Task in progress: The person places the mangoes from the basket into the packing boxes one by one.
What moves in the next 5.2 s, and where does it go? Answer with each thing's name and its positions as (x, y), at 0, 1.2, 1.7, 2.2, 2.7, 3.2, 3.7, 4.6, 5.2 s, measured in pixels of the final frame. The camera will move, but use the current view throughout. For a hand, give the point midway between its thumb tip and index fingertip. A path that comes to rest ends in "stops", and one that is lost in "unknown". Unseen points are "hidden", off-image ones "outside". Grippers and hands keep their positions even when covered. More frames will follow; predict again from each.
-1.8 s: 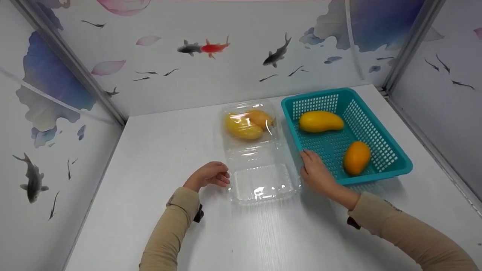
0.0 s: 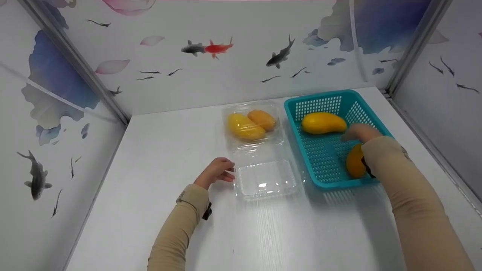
small orange mango: (356, 161) hidden (338, 157) (330, 148) (322, 139) (301, 132) (280, 140) (251, 172) (248, 175)

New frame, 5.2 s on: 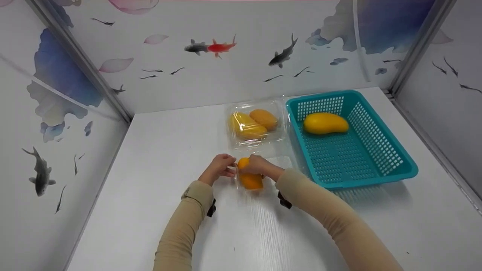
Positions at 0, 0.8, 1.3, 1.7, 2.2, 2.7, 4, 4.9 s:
large yellow mango: (325, 123) (325, 123) (325, 123) (325, 123) (325, 123) (325, 123) (314, 133) (316, 137)
right hand: (248, 169) (251, 165) (267, 138) (312, 113) (317, 117) (319, 121) (314, 133) (315, 137)

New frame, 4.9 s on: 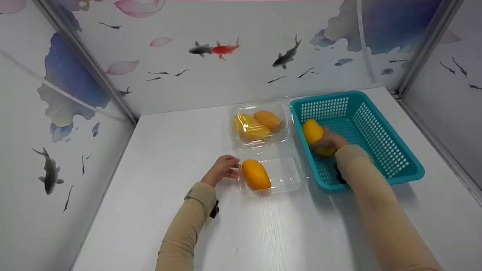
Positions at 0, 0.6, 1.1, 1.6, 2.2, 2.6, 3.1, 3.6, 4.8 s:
large yellow mango: (319, 138) (324, 125) (319, 122) (296, 135) (278, 156) (276, 164) stops
right hand: (319, 139) (326, 127) (321, 124) (298, 137) (280, 159) (281, 166) (280, 167) (279, 167) (286, 159)

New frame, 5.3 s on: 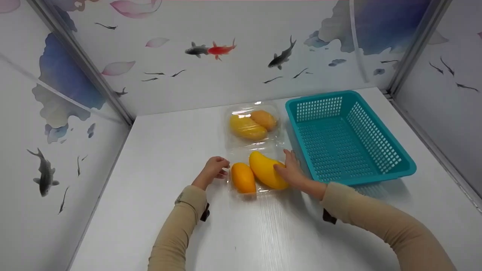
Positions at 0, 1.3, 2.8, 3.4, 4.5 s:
left hand: (233, 163) (226, 153) (228, 158) (226, 165) (235, 183)
right hand: (283, 158) (286, 139) (288, 153) (292, 162) (294, 174)

